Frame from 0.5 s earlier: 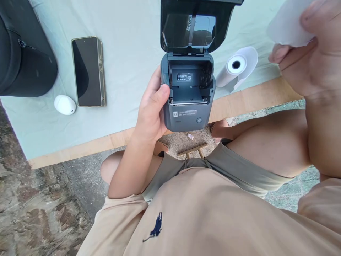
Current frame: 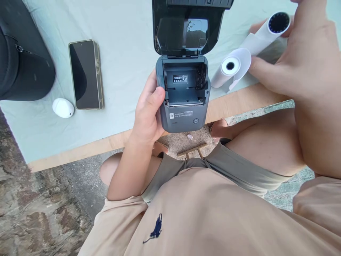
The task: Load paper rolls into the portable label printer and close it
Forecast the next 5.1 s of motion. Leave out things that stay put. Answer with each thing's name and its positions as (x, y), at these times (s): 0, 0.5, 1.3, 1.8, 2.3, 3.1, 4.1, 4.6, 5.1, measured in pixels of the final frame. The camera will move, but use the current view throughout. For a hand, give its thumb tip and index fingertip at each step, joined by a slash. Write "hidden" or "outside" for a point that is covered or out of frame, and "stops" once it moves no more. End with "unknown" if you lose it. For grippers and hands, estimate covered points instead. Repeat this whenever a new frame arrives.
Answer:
white paper roll with torn end: (226, 72) (224, 76) (255, 42) (198, 76) (194, 74) (189, 82) (186, 94) (187, 97) (189, 101)
left hand: (162, 87)/(172, 65) (163, 89)/(172, 65) (163, 85)/(175, 63) (156, 94)/(169, 65) (162, 84)/(174, 70) (162, 87)/(174, 71) (175, 104)/(168, 73) (182, 127)/(161, 61) (179, 132)/(163, 63)
right hand: (256, 61)/outside (205, 92)/(209, 57) (242, 39)/(223, 21) (196, 87)/(194, 71) (199, 80)/(195, 69) (195, 84)/(189, 83) (192, 114)/(193, 97) (196, 111)/(194, 79) (225, 62)/outside

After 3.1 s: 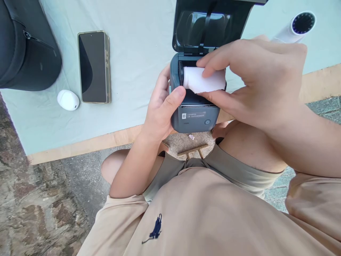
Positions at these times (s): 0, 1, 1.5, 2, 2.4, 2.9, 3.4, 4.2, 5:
dark portable label printer: (196, 94) (196, 91) (197, 90) (197, 91) (197, 90) (199, 92) (198, 93) (196, 86) (195, 87)
white paper roll with torn end: (204, 80) (199, 92) (200, 95) (200, 100) (198, 115) hidden hidden hidden hidden
left hand: (178, 83)/(192, 67) (190, 101)/(182, 69) (193, 126)/(174, 56) (188, 131)/(177, 59) (193, 125)/(176, 57) (179, 99)/(184, 64) (180, 99)/(187, 70) (152, 66)/(199, 70) (163, 66)/(190, 71)
right hand: (212, 82)/(204, 80) (205, 113)/(208, 95) (210, 109)/(213, 76) (252, 59)/outside (215, 102)/(207, 80) (207, 102)/(199, 60) (205, 108)/(198, 65) (205, 102)/(201, 53) (205, 116)/(196, 46)

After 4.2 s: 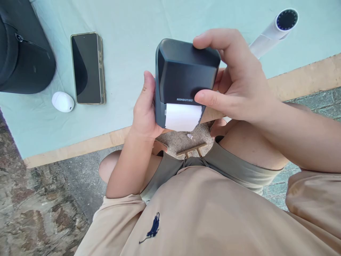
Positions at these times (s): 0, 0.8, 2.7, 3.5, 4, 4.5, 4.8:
white paper roll with torn end: hidden hidden (248, 66) (224, 63) (225, 63) (224, 67) (227, 69)
left hand: (141, 65)/(189, 69) (153, 65)/(179, 69) (168, 70)/(183, 65) (167, 70)/(181, 59) (169, 69)/(184, 62) (162, 72)/(178, 70) (167, 74)/(179, 70)
right hand: (194, 99)/(188, 51) (195, 113)/(183, 45) (237, 75)/(232, 67) (215, 80)/(214, 47) (216, 73)/(206, 53) (216, 75)/(208, 61) (216, 78)/(212, 62)

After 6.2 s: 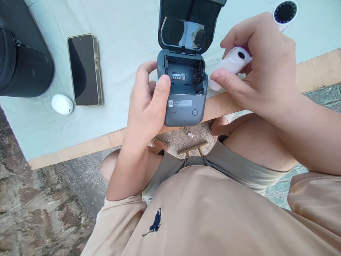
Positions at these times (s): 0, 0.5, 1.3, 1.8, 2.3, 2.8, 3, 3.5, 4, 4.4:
white paper roll with torn end: (232, 64) (234, 75) (199, 78) (204, 86) (220, 70) (223, 73) (223, 74) (220, 75) (198, 100) (201, 103)
left hand: (169, 77)/(165, 70) (177, 79)/(163, 94) (222, 108)/(193, 81) (184, 96)/(209, 74) (166, 91)/(194, 81) (156, 99)/(184, 80) (158, 99)/(186, 83) (156, 97)/(179, 87) (200, 120)/(195, 103) (198, 119)/(212, 100)
right hand: (207, 79)/(215, 50) (236, 57)/(218, 64) (200, 102)/(190, 59) (201, 97)/(188, 71) (209, 83)/(204, 46) (210, 94)/(202, 54) (208, 93)/(203, 55) (212, 87)/(203, 48) (200, 118)/(189, 86) (200, 112)/(186, 82)

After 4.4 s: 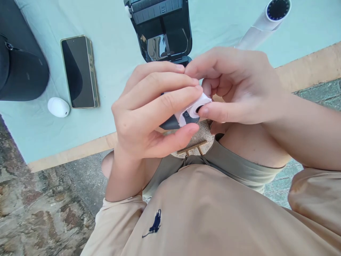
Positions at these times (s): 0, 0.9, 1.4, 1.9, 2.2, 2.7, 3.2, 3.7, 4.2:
white paper roll with torn end: (194, 104) (181, 92) (192, 96) (191, 96) (195, 103) (198, 96) (204, 96) (201, 100) (196, 88)
left hand: (191, 120)/(204, 102) (190, 102)/(178, 77) (194, 116)/(201, 83) (194, 110)/(191, 73) (213, 121)/(198, 91) (204, 109)/(208, 84) (204, 113)/(205, 79) (194, 104)/(202, 102) (166, 86)/(172, 61)
right hand: (193, 113)/(179, 83) (196, 108)/(194, 88) (196, 91)/(212, 86) (202, 82)/(213, 77) (199, 91)/(207, 72) (198, 109)/(202, 82) (200, 112)/(203, 81) (203, 119)/(198, 88) (202, 120)/(199, 94)

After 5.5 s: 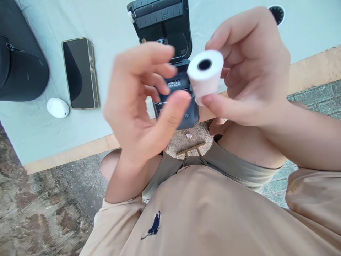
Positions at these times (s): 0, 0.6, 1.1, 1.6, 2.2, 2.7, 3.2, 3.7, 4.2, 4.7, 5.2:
dark portable label printer: (175, 93) (176, 96) (173, 91) (174, 84) (179, 82) (183, 85) (177, 83) (177, 82) (184, 79) (183, 84) (184, 84)
white paper roll with torn end: (205, 75) (198, 64) (210, 44) (227, 29) (242, 12) (187, 65) (172, 82) (179, 87) (185, 95) hidden hidden
left hand: (216, 95)/(203, 66) (158, 82)/(151, 110) (157, 51)/(163, 74) (149, 39)/(178, 54) (161, 56)/(173, 50) (165, 62)/(174, 57) (175, 69)/(170, 60) (177, 81)/(164, 55) (188, 100)/(164, 48) (175, 82)/(165, 55) (170, 74)/(170, 51)
right hand: (204, 99)/(212, 66) (196, 74)/(193, 62) (214, 47)/(204, 37) (231, 25)/(222, 14) (226, 27)/outside (188, 70)/(183, 65) (182, 103)/(182, 102) (189, 95)/(187, 55) (202, 63)/(188, 46) (193, 92)/(182, 43) (190, 93)/(182, 47)

